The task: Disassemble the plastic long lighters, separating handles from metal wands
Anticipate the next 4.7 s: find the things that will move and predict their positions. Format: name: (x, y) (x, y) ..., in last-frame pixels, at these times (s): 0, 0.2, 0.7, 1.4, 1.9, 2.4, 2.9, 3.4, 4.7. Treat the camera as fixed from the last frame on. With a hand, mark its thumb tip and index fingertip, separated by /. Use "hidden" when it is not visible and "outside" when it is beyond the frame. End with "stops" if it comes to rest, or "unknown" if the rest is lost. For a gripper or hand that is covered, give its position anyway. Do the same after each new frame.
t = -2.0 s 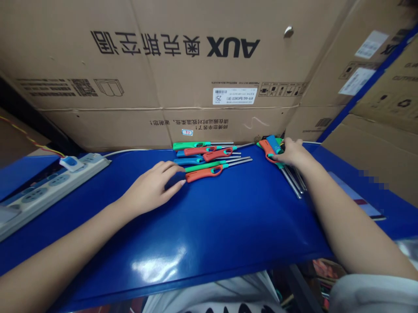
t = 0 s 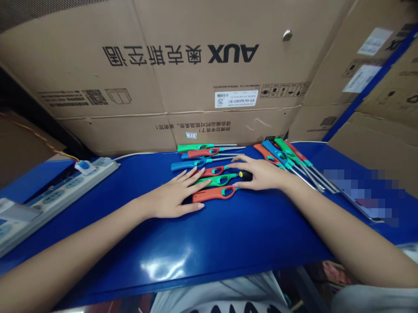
black and yellow screwdriver: (246, 176) (244, 180) (245, 178) (243, 177) (244, 181) (243, 180) (246, 178) (237, 184) (189, 187)
orange long lighter: (225, 192) (224, 194) (226, 198) (227, 199) (231, 205) (234, 209) (234, 210) (236, 215) (234, 218)
green long lighter: (222, 181) (220, 181) (224, 185) (225, 186) (228, 193) (230, 195) (233, 194) (227, 198) (199, 213)
red long lighter: (217, 171) (216, 172) (218, 175) (218, 177) (221, 182) (221, 185) (221, 185) (220, 186) hidden
blue long lighter: (198, 163) (198, 163) (218, 166) (218, 168) (217, 174) (217, 174) (217, 174) (217, 174) hidden
red long lighter: (212, 152) (212, 152) (212, 152) (214, 155) (217, 166) (217, 166) (217, 166) (217, 166) hidden
blue long lighter: (185, 156) (185, 156) (185, 156) (199, 156) (207, 156) (213, 156) stops
green long lighter: (202, 147) (202, 147) (202, 147) (202, 147) (202, 147) (203, 148) (212, 154) stops
left hand: (201, 203)/(210, 178) (193, 176)/(189, 158) (200, 186)/(206, 171) (198, 158)/(205, 156) (189, 160)/(197, 156) (189, 154)/(194, 146) (196, 157)/(207, 155) (217, 239)/(227, 204) (205, 245)/(213, 202)
right hand: (234, 186)/(227, 169) (231, 190)/(223, 174) (231, 190)/(224, 170) (229, 186)/(226, 165) (232, 192)/(226, 172) (232, 193)/(231, 176) (236, 192)/(233, 175) (229, 200)/(227, 177) (175, 185)/(184, 190)

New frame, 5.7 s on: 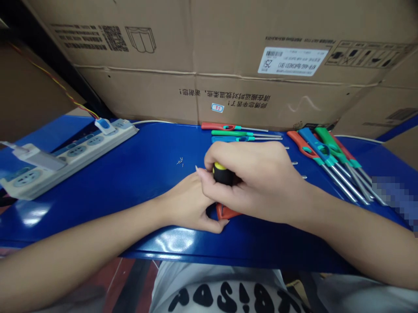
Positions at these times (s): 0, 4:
right hand: (204, 168)/(212, 177) (219, 186)/(217, 181)

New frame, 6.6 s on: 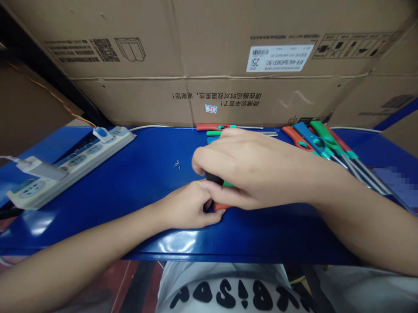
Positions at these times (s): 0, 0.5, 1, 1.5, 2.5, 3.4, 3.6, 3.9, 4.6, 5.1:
black and yellow screwdriver: (214, 179) (218, 183) (219, 183) (222, 181) (228, 162) (215, 146) (217, 146) (213, 146) (211, 152) (210, 152)
orange long lighter: (222, 207) (221, 208) (220, 208) (223, 206) (252, 198) stops
left hand: (220, 212)/(221, 209) (220, 211)/(220, 209) (221, 211)/(222, 208) (222, 210)/(223, 205) (224, 209)/(222, 202) (223, 199)/(210, 203) (223, 198)/(210, 202) (226, 198)/(213, 203) (173, 155)/(167, 164) (177, 158)/(172, 166)
right hand: (206, 181)/(202, 175) (204, 185)/(206, 177) (205, 186)/(206, 180) (207, 183)/(202, 175) (220, 158)/(220, 163) (207, 144)/(211, 146) (206, 142)/(211, 145) (202, 144)/(206, 149) (203, 149)/(212, 156) (199, 151)/(209, 155)

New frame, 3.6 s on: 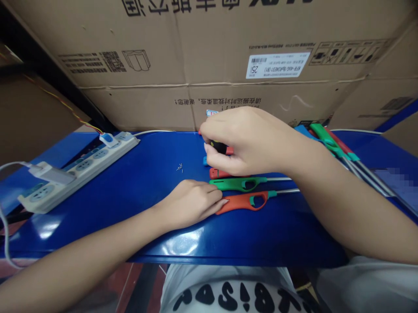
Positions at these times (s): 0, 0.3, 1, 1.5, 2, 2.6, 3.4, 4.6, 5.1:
black and yellow screwdriver: (219, 150) (215, 150) (214, 156) (213, 156) (211, 156) (211, 161) (209, 162) (213, 166) (213, 163)
green long lighter: (247, 183) (247, 183) (247, 183) (247, 183) (247, 183) (245, 185) (246, 187) (236, 193) (222, 193)
left hand: (226, 200)/(213, 205) (228, 201)/(215, 206) (176, 159)/(170, 167) (180, 161)/(175, 170) (197, 168)/(199, 166) (216, 193)/(215, 191) (216, 200)/(222, 191) stops
right hand: (208, 147)/(213, 149) (205, 148)/(209, 153) (206, 153)/(215, 160) (202, 155)/(211, 159) (203, 158)/(204, 151) (200, 158)/(205, 152) (198, 164)/(204, 154) (203, 170)/(204, 164) (205, 167)/(202, 155)

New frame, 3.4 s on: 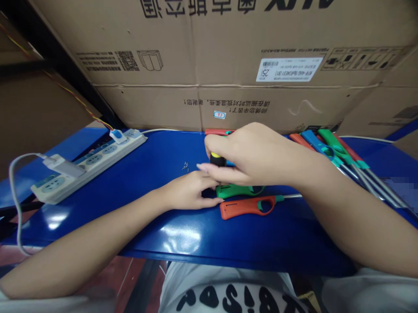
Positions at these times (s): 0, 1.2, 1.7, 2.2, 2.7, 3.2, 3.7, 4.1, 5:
black and yellow screwdriver: (218, 163) (222, 166) (221, 164) (218, 163) (218, 163) (220, 162) (219, 164) (221, 161) (247, 146)
green long lighter: (253, 190) (243, 194) (229, 194) (227, 194) (227, 194) (228, 193) (224, 195) (256, 190) (257, 188)
right hand: (208, 164)/(213, 154) (213, 170)/(213, 164) (215, 167)/(211, 156) (212, 168)/(206, 156) (211, 168)/(206, 160) (210, 167)/(213, 162) (216, 170)/(210, 162) (209, 161)/(207, 154) (239, 135)/(240, 140)

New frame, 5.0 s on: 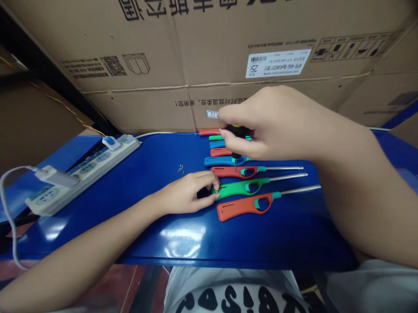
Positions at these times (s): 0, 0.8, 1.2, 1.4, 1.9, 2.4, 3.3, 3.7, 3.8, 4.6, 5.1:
black and yellow screwdriver: (237, 145) (250, 150) (251, 148) (252, 147) (220, 154) (221, 150) (217, 156) (216, 150) (221, 153) (215, 154) (215, 155)
red long lighter: (245, 172) (245, 172) (245, 172) (245, 172) (245, 172) (245, 172) (245, 172) (245, 172) (245, 172) (224, 182) (241, 179)
left hand: (219, 195)/(220, 193) (220, 191)/(212, 195) (223, 194)/(212, 199) (223, 195)/(214, 196) (226, 198)/(216, 197) (222, 200)/(214, 201) (176, 162)/(172, 168) (176, 161)/(172, 168) (186, 159)/(182, 165) (224, 189)/(227, 180) (220, 186)/(228, 178)
right hand: (227, 134)/(230, 139) (243, 146)/(251, 149) unknown

